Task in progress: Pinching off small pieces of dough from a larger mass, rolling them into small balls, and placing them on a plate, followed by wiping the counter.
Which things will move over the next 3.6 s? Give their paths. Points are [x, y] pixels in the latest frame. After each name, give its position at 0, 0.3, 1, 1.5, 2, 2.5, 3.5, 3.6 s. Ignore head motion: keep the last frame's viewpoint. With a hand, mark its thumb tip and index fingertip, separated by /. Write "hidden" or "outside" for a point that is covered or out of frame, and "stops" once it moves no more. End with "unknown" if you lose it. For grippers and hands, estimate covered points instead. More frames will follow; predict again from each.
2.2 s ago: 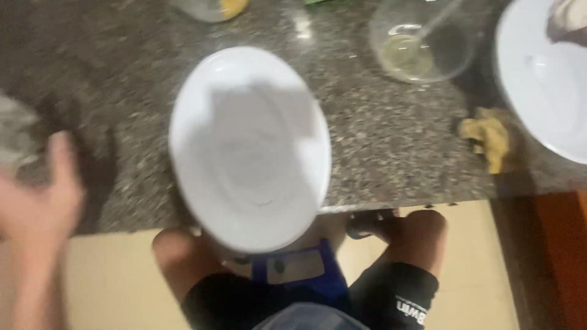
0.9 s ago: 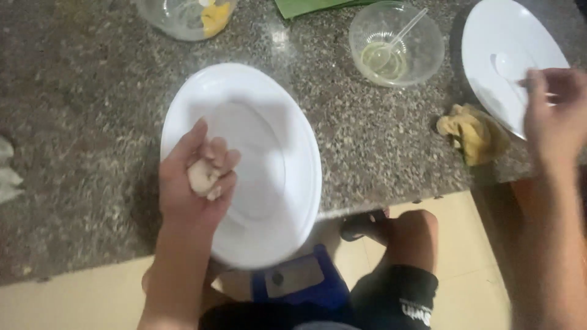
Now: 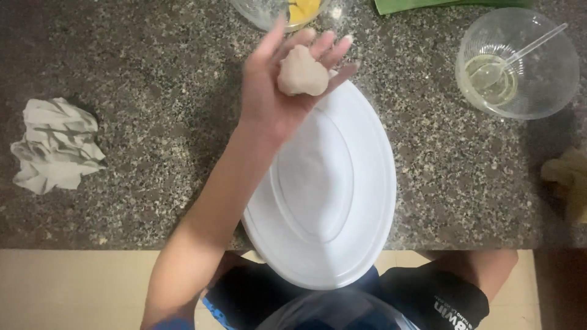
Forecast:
large lump of white dough: [303, 73] [289, 97] [327, 190] [340, 217] [334, 204] [350, 224] [325, 240] [325, 241]
white plastic spoon: [424, 159] [339, 168] [348, 150] stops
left hand: [282, 19]/[309, 42] [291, 29]/[295, 84] [346, 189]/[347, 170] [344, 215]/[354, 212] [354, 221]/[350, 215] [365, 230]/[373, 225] [285, 174]/[324, 165] [286, 174]/[328, 161]

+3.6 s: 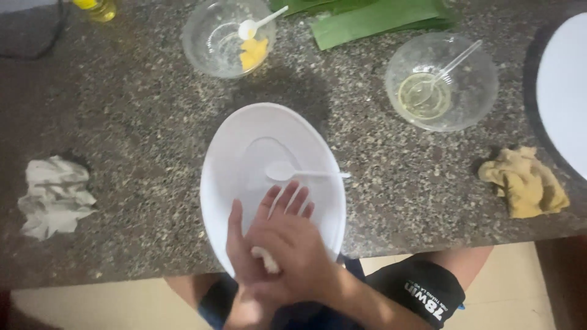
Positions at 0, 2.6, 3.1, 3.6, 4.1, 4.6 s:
large lump of white dough: [265, 259] hidden hidden hidden [285, 184] [284, 192]

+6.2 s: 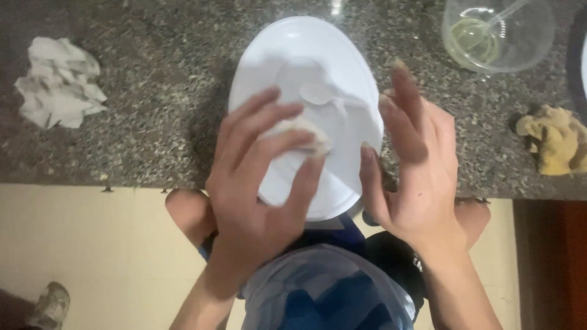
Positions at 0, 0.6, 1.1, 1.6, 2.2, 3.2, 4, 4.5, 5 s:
large lump of white dough: [301, 135] [301, 135] [301, 135] [301, 135] [333, 131] [345, 140] [375, 152] [385, 147] [386, 150]
left hand: [319, 153]/[314, 140] [96, 312]/[115, 297] [26, 291]/[13, 229] [264, 148]/[245, 102] [328, 149]/[329, 106] [323, 138]/[347, 146] [349, 174]/[369, 149] [359, 186]/[375, 145] [363, 194]/[377, 154]
right hand: [370, 141]/[387, 107] outside/[58, 311] [149, 303]/[119, 261] [310, 154]/[323, 118] [328, 144]/[335, 121] [344, 117]/[347, 121] [389, 142]/[376, 77] [386, 182]/[411, 102] [387, 193]/[404, 105]

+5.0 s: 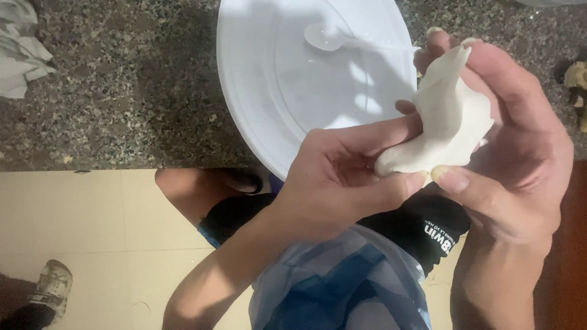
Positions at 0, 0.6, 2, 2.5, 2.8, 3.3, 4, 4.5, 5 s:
large lump of white dough: [445, 117] [452, 120] [385, 110] [350, 88] [406, 116] [399, 116] [386, 93] [344, 68] [364, 26]
left hand: [418, 181]/[434, 123] [419, 184]/[434, 122] [404, 128]/[425, 115] [378, 108]/[370, 88] [403, 135]/[419, 100] [404, 145]/[392, 97] [378, 111]/[385, 90] [312, 17]/[354, 18] outside
right hand: [445, 175]/[477, 50] [450, 176]/[472, 59] [538, 201]/[514, 210] [410, 201]/[397, 203] [511, 130]/[493, 73] [398, 138]/[390, 76] [396, 62]/[403, 50] [373, 6]/outside [370, 49]/outside

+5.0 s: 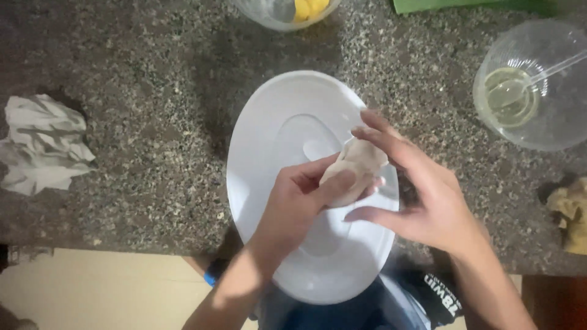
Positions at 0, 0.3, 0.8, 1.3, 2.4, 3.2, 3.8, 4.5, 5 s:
large lump of white dough: [354, 169] [348, 216] [320, 206] [355, 214] [317, 222] [316, 241] [328, 243] [313, 218] [285, 225]
small piece of white dough: hidden hidden hidden hidden hidden hidden hidden [369, 245] [375, 232]
left hand: [352, 178]/[364, 158] [348, 221]/[359, 210] [238, 203]/[321, 170] [209, 245]/[262, 185] [354, 215]/[344, 216] [335, 218]/[321, 250] [321, 215]/[317, 239] [319, 194]/[302, 220] [307, 204]/[296, 230]
right hand: [351, 219]/[365, 134] [348, 234]/[338, 199] [298, 273]/[312, 195] [408, 139]/[362, 191] [403, 125]/[386, 123] [372, 311]/[354, 224] [314, 257]/[321, 247] [367, 241]/[390, 219] [365, 249]/[358, 194]

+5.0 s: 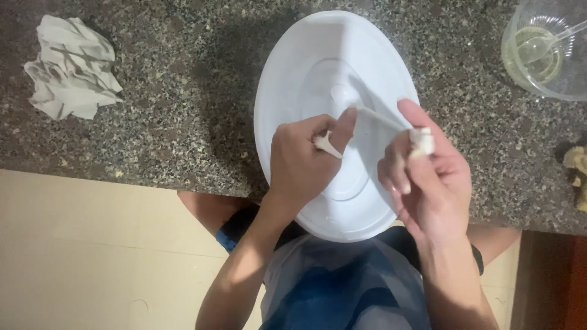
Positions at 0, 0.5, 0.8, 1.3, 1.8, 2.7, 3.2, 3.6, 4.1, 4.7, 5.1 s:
large lump of white dough: [327, 144] [316, 144] [326, 160] [349, 183] [302, 156] [272, 149] [301, 161] [335, 170] [348, 169] [352, 169] [323, 165]
small piece of white dough: [422, 140] [412, 167] [394, 161] [394, 173] [425, 163] [370, 180] [329, 174] hidden hidden hidden hidden
small piece of white dough: hidden hidden hidden hidden hidden hidden hidden [405, 146] [359, 163] [392, 161] [423, 150]
left hand: [353, 117]/[335, 154] [347, 113]/[351, 147] [363, 143]/[369, 150] [376, 164]/[368, 182] [318, 120]/[343, 137] [271, 104]/[298, 126] [313, 122]/[342, 138] [360, 135]/[375, 170] [370, 154]/[347, 105] [369, 150]/[362, 137] [362, 151]/[359, 151]
right hand: [410, 158]/[403, 112] [394, 170]/[414, 130] [380, 160]/[391, 144] [374, 173]/[384, 163] [422, 169]/[418, 149] [360, 196]/[362, 178] [345, 186]/[354, 156] [393, 151]/[400, 144] [360, 168]/[355, 155] [391, 155]/[386, 159] [434, 146]/[419, 140]

